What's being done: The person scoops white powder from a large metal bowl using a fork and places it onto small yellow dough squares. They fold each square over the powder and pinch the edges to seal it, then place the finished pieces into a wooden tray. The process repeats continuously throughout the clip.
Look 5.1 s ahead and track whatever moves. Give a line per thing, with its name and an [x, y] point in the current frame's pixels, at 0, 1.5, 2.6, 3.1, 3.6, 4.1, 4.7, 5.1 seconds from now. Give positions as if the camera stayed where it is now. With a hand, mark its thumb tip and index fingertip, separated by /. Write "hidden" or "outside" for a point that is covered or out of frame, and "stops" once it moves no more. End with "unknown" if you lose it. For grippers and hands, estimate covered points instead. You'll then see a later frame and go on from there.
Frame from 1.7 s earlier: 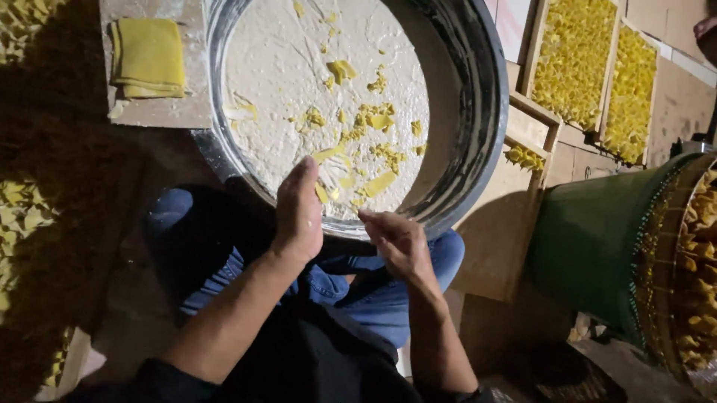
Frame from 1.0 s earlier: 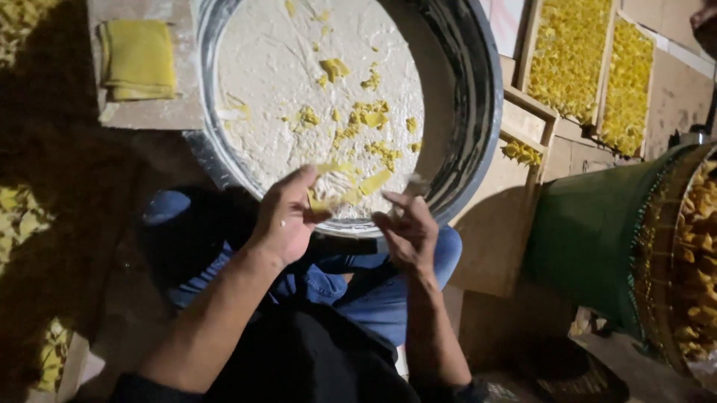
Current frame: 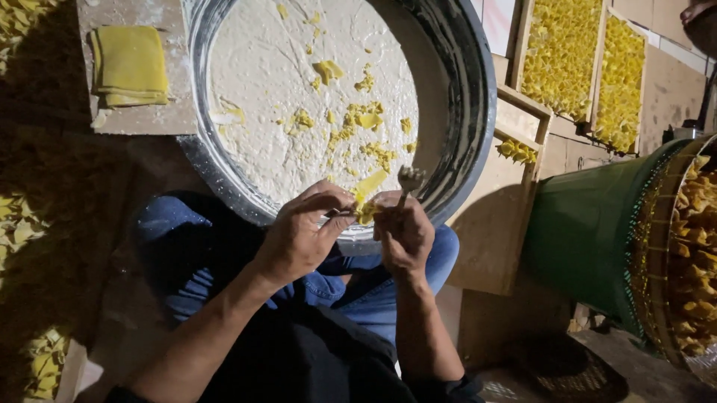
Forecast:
metal fork: [404, 193] [509, 151] [526, 169] [355, 167] [335, 164] [325, 164] [190, 32] [283, 73]
yellow dough square: [362, 208] [493, 163] [499, 142] stops
yellow dough square: [131, 60] [131, 60] [131, 60] [131, 60] [131, 60] [131, 58] [95, 55] [131, 85]
left hand: [359, 215]/[358, 210] [474, 194]/[474, 194] [477, 189]/[474, 194] [178, 99]/[179, 92] [159, 91]/[143, 71] [129, 76]/[131, 85] [78, 57]/[85, 54] [118, 81]/[119, 88]
right hand: [375, 216]/[380, 207] [491, 165]/[497, 160] [501, 184]/[509, 175] [354, 196]/[349, 182] [338, 195]/[333, 180] [332, 195]/[326, 181] [186, 69]/[175, 66] [296, 119]/[289, 90]

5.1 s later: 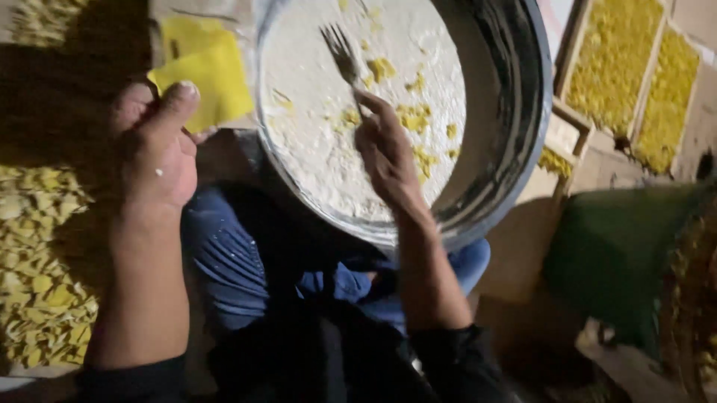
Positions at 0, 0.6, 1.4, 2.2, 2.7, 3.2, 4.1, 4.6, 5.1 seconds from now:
metal fork: [353, 78] [378, 205] [374, 197] [400, 199] [383, 222] [419, 196] [389, 205] [425, 201] [459, 208]
yellow dough square: [205, 85] [330, 166] [357, 168] [370, 180] [356, 180] [355, 187] [362, 194] [380, 201] [399, 221]
left hand: [190, 78]/[186, 84] [318, 143]/[322, 149] [324, 147]/[345, 149] [355, 158]/[367, 168] [339, 155]/[355, 149] [351, 168]/[353, 175] [355, 161]/[355, 177] [365, 167]/[379, 172] [392, 254]/[395, 194]
right hand: [361, 128]/[355, 96] [410, 213]/[393, 218] [384, 222]/[385, 207] [417, 221]/[409, 209] [396, 242]/[386, 229] [408, 222]/[413, 220] [413, 225]/[409, 218] [394, 223]/[415, 230] [413, 224]/[432, 203]

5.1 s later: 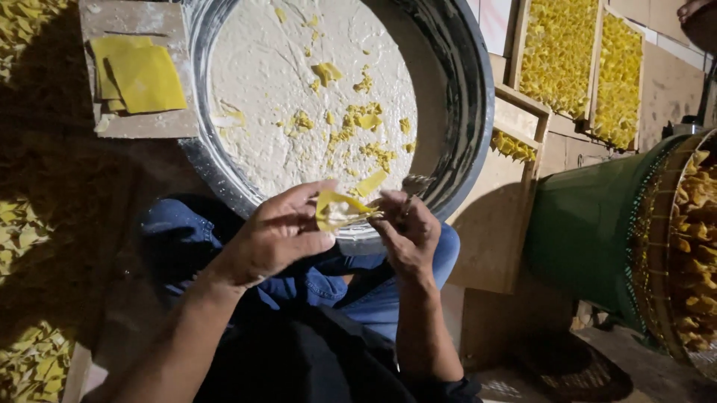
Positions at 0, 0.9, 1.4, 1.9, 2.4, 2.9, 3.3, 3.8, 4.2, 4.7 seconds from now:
metal fork: [409, 196] [367, 206] [486, 216] [501, 147] [497, 129] [473, 175] [385, 170] [460, 144] [489, 150] [534, 160]
yellow dough square: [341, 210] [358, 216] [467, 225] [488, 156] [484, 145] [515, 134] hidden hidden hidden hidden
left hand: [334, 242]/[337, 186] [348, 225]/[351, 219] [419, 212]/[432, 190] [468, 194]/[472, 197] [474, 200]/[475, 202] [434, 189]/[434, 188] [301, 176]/[299, 180] [182, 110]/[185, 102] [152, 90]/[147, 101] [161, 108]/[149, 96]
right hand: [367, 217]/[383, 194] [358, 225]/[363, 216] [464, 234]/[466, 228] [484, 160]/[490, 158] [482, 144]/[495, 137] [447, 200]/[463, 180] [389, 187]/[392, 179] [445, 175]/[443, 160] [458, 179]/[458, 152] [503, 203]/[515, 161]

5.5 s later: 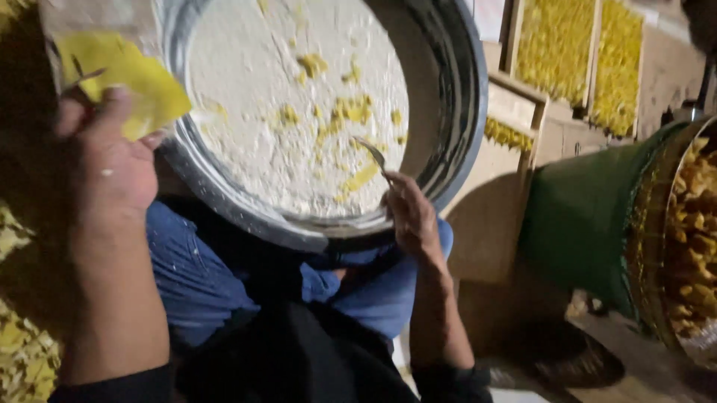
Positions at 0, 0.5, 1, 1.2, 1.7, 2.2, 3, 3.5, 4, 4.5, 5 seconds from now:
metal fork: [381, 166] [358, 210] [354, 215] [353, 203] [342, 175] [360, 194] [415, 192] [421, 182] [381, 202] [353, 206] [490, 198]
yellow dough square: [146, 96] [274, 166] [271, 167] [277, 172] [302, 159] [307, 160] [333, 184] [356, 200] [360, 210] [350, 220] [461, 205]
left hand: [125, 92]/[101, 69] [261, 142]/[266, 152] [254, 146]/[261, 147] [255, 151]/[264, 154] [263, 143]/[283, 143] [281, 144]/[303, 140] [314, 161]/[326, 169] [349, 229]/[351, 183] [357, 211]/[360, 212] [354, 226]/[349, 212] [314, 214]/[311, 188]
right hand: [390, 194]/[387, 176] [384, 213]/[380, 219] [371, 217]/[364, 219] [382, 215]/[366, 204] [371, 212]/[366, 198] [386, 218]/[373, 202] [378, 213]/[383, 196] [381, 211]/[396, 184] [362, 218]/[369, 223] [357, 223]/[357, 216] [463, 215]/[464, 218]

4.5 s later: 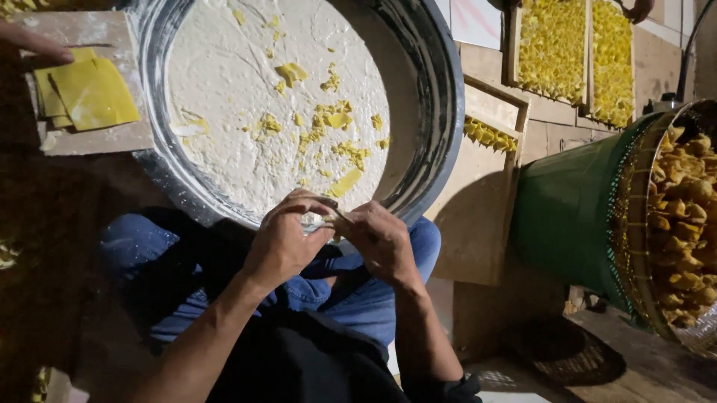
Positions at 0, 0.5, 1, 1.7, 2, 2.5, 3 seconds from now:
metal fork: [333, 208] [472, 196] [477, 130] [418, 146] [382, 156] [298, 178] [296, 181]
yellow dough square: [334, 224] [446, 204] [461, 142] hidden hidden hidden hidden
left hand: [337, 229]/[331, 214] [298, 219]/[293, 193] [287, 210]/[277, 194] [295, 207]/[287, 186] [296, 201]/[292, 181] [100, 123]/[109, 114] [98, 106]/[96, 135]
right hand: [338, 224]/[338, 218] [447, 213]/[447, 216] [460, 147]/[462, 143] [471, 140]/[480, 134] [447, 159]/[442, 148] [306, 208]/[300, 198] [305, 211]/[302, 197]

